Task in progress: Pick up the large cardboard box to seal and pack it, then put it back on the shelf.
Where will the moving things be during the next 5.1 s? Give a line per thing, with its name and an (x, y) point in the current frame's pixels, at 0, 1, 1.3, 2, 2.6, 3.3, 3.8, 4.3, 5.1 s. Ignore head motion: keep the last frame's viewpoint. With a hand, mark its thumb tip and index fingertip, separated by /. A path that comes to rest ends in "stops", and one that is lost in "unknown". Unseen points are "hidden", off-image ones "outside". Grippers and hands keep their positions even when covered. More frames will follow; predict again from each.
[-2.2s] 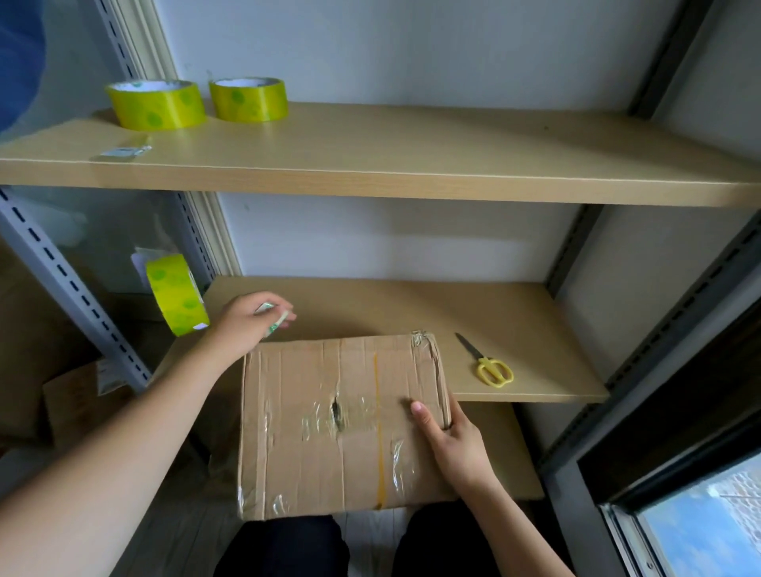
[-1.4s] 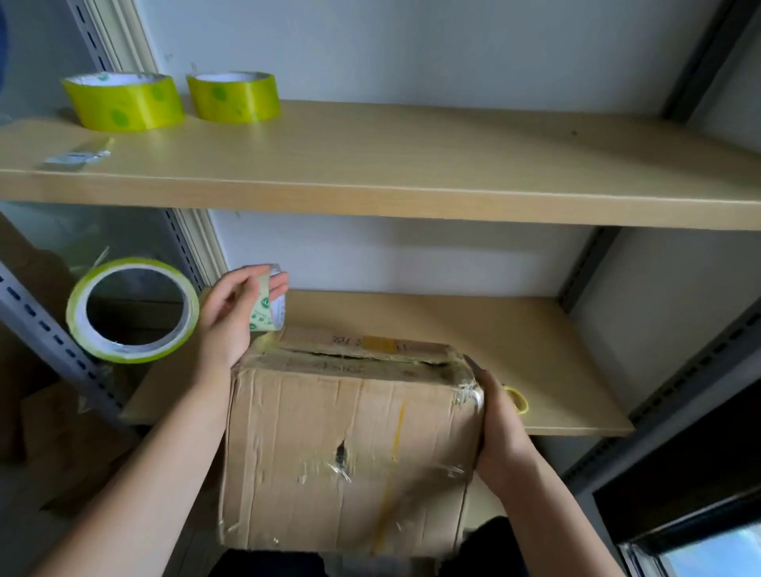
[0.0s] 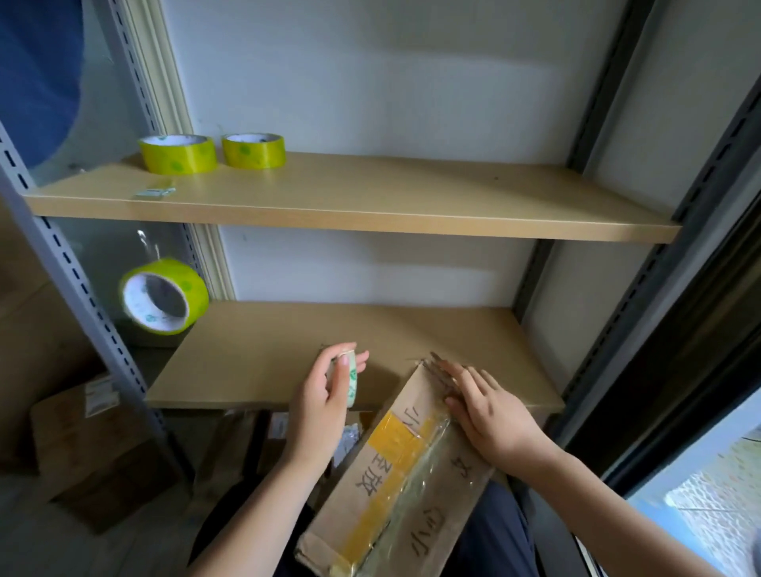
large taped cardboard box: (398, 482) (410, 483) (410, 483) (410, 483) (410, 483) (410, 483) (410, 510) (414, 500) (411, 437)
clear tape roll with white and green core: (345, 378) (403, 342) (408, 321) (366, 398) (293, 534) (297, 547) (306, 547) (310, 546) (278, 576)
left hand: (347, 358)/(360, 349) (398, 297)/(426, 319) (400, 263)/(424, 308) (395, 343)/(382, 349) (339, 448)/(317, 483) (346, 462)/(326, 498) (346, 468)/(325, 510) (345, 480)/(345, 484) (308, 484)/(314, 516)
right hand: (447, 396)/(442, 358) (418, 294)/(410, 283) (421, 288)/(421, 283) (460, 294)/(453, 296) (431, 325)/(433, 330) (421, 331)/(418, 304) (366, 432)/(356, 438) (361, 452)/(366, 447) (358, 376)/(368, 379)

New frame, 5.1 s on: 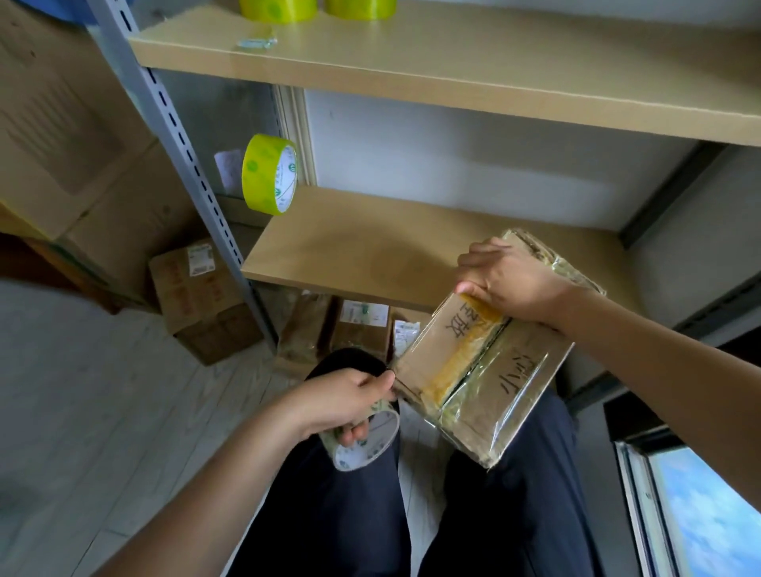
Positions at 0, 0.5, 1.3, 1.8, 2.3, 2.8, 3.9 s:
large taped cardboard box: (497, 351) (501, 340) (534, 289) (509, 349) stops
clear tape roll with white and green core: (363, 437) (357, 399) (390, 298) (393, 313) (377, 327) (363, 337) (328, 349)
yellow-handled scissors: hidden hidden hidden hidden (544, 277) (533, 281) (374, 387)
left hand: (394, 373)/(393, 397) (393, 344)/(376, 377) (417, 260)/(415, 274) (423, 289)/(418, 298) (401, 313)/(406, 313) (384, 320)/(392, 319) (367, 322)/(364, 337)
right hand: (454, 284)/(456, 288) (388, 331)/(404, 324) (406, 233)/(445, 254) (578, 226)/(574, 230) (541, 275)/(549, 278) (555, 286)/(553, 289) (361, 366)/(346, 411)

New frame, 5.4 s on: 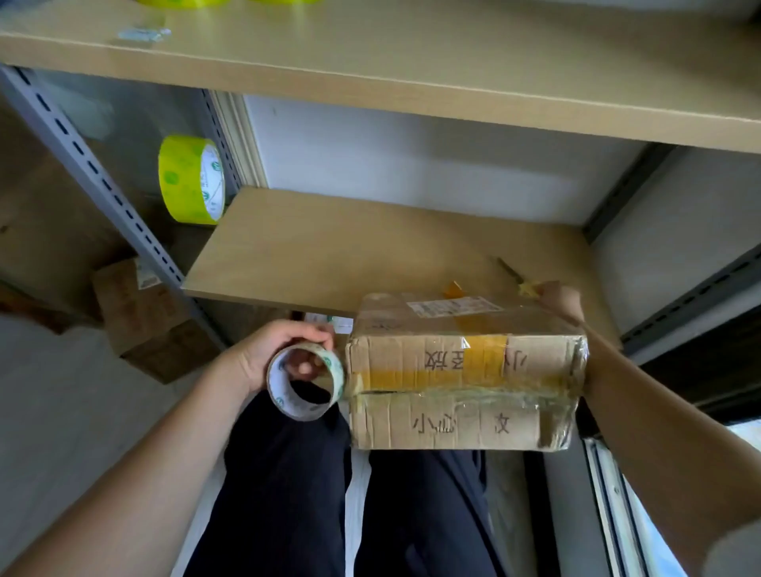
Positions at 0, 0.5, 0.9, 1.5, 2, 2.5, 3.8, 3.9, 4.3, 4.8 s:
large taped cardboard box: (464, 375) (464, 375) (453, 379) (453, 308) (438, 262) (432, 268) stops
clear tape roll with white and green core: (304, 381) (308, 300) (342, 291) (368, 199) (329, 188) (323, 210) (274, 205) (273, 205) (286, 202) (286, 202)
yellow-handled scissors: (521, 282) (538, 291) stops
left hand: (329, 345)/(330, 349) (272, 272)/(291, 269) (340, 279)/(336, 263) (373, 191)/(356, 172) (320, 176)/(322, 151) (356, 203)/(356, 176) (273, 170)/(283, 161) (273, 169)/(283, 161) (246, 258)/(242, 250) (365, 241)/(352, 255)
right hand: (532, 296)/(538, 300) (597, 324)/(579, 286) (563, 349)/(570, 316) (551, 238)/(545, 234) (525, 174)/(529, 188) (335, 165)/(340, 148) (241, 21)/outside (269, 22)/outside (464, 52)/(449, 67) (526, 278)/(539, 249)

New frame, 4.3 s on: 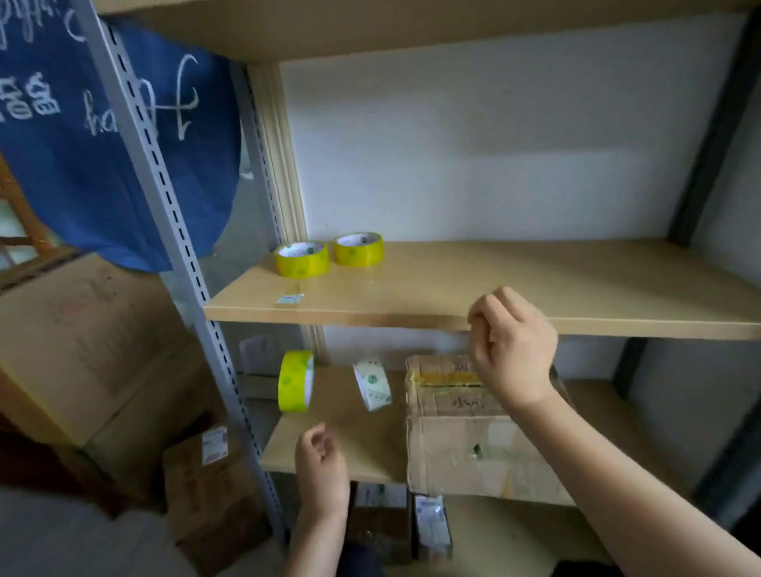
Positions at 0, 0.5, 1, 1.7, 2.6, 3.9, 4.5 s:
large taped cardboard box: (476, 431) (488, 436) (485, 444) (517, 486) (504, 460) (507, 441) (485, 427)
left hand: (333, 435)/(328, 427) (427, 415)/(415, 426) (431, 435)/(425, 447) (469, 457)/(448, 453) (486, 406)/(454, 416) (485, 474)/(468, 480) (464, 433)/(430, 431)
right hand: (482, 308)/(474, 314) (566, 439)/(571, 412) (553, 432)/(567, 453) (655, 448)/(617, 445) (557, 412)/(531, 418) (522, 482)/(525, 479) (521, 470)/(517, 464)

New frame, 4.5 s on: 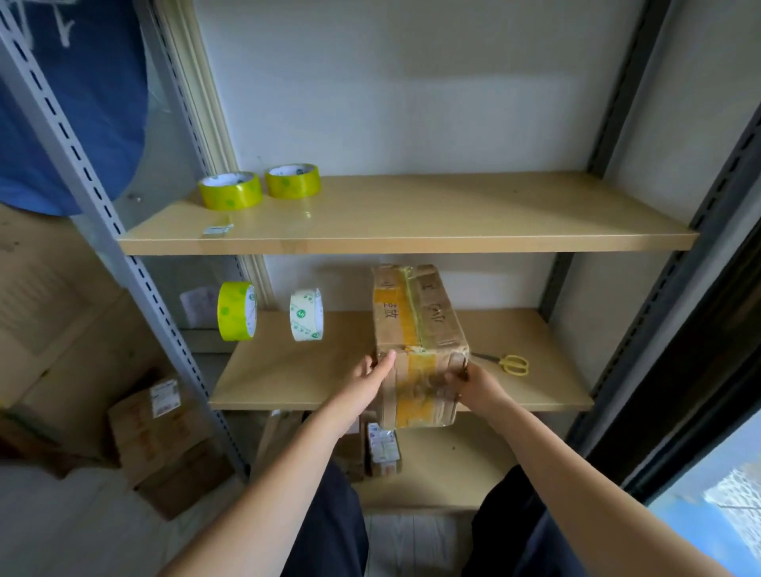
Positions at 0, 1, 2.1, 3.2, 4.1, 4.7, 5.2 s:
large taped cardboard box: (416, 343) (398, 346) (398, 346) (419, 335) (415, 333) stops
clear tape roll with white and green core: (306, 314) (295, 340) (264, 296) (451, 457) (431, 434) (414, 504) (407, 494)
left hand: (396, 348)/(370, 355) (298, 301)/(309, 305) (264, 232)/(291, 241) (440, 410)/(456, 412) (426, 398)/(415, 402) (394, 458)/(402, 495) (409, 486)/(404, 507)
right hand: (449, 380)/(446, 376) (299, 242)/(293, 267) (281, 148)/(265, 177) (413, 316)/(395, 290) (392, 368)/(389, 314) (383, 355)/(382, 312) (401, 372)/(391, 312)

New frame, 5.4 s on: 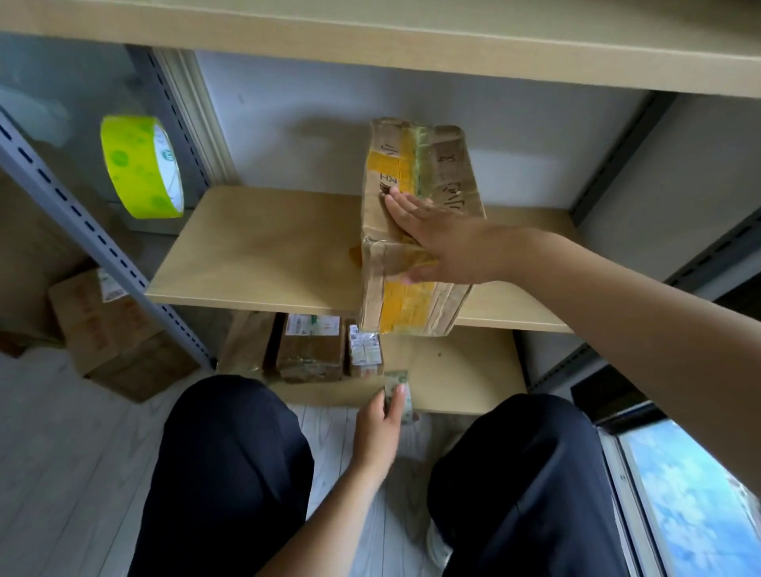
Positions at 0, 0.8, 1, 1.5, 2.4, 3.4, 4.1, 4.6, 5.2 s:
large taped cardboard box: (419, 228) (414, 269) (417, 304) (516, 344) (456, 254) (423, 252) (418, 249) (417, 246) (441, 248)
clear tape roll with white and green core: (398, 396) (360, 368) (319, 377) (358, 348) (351, 349) (367, 375) (362, 396) (390, 373) (392, 359)
left hand: (402, 386)/(408, 396) (360, 362)/(358, 356) (324, 361)/(323, 366) (383, 325)/(378, 337) (365, 301)/(348, 343) (371, 362)/(380, 373) (382, 359)/(358, 385) (403, 347)/(401, 365) (410, 341)/(412, 349)
right hand: (399, 278)/(388, 191) (386, 278)/(390, 191) (437, 223)/(448, 214) (483, 221)/(538, 160) (394, 211)/(395, 139) (391, 223)/(394, 139) (393, 220)/(393, 140) (391, 224)/(393, 136) (438, 218)/(469, 134)

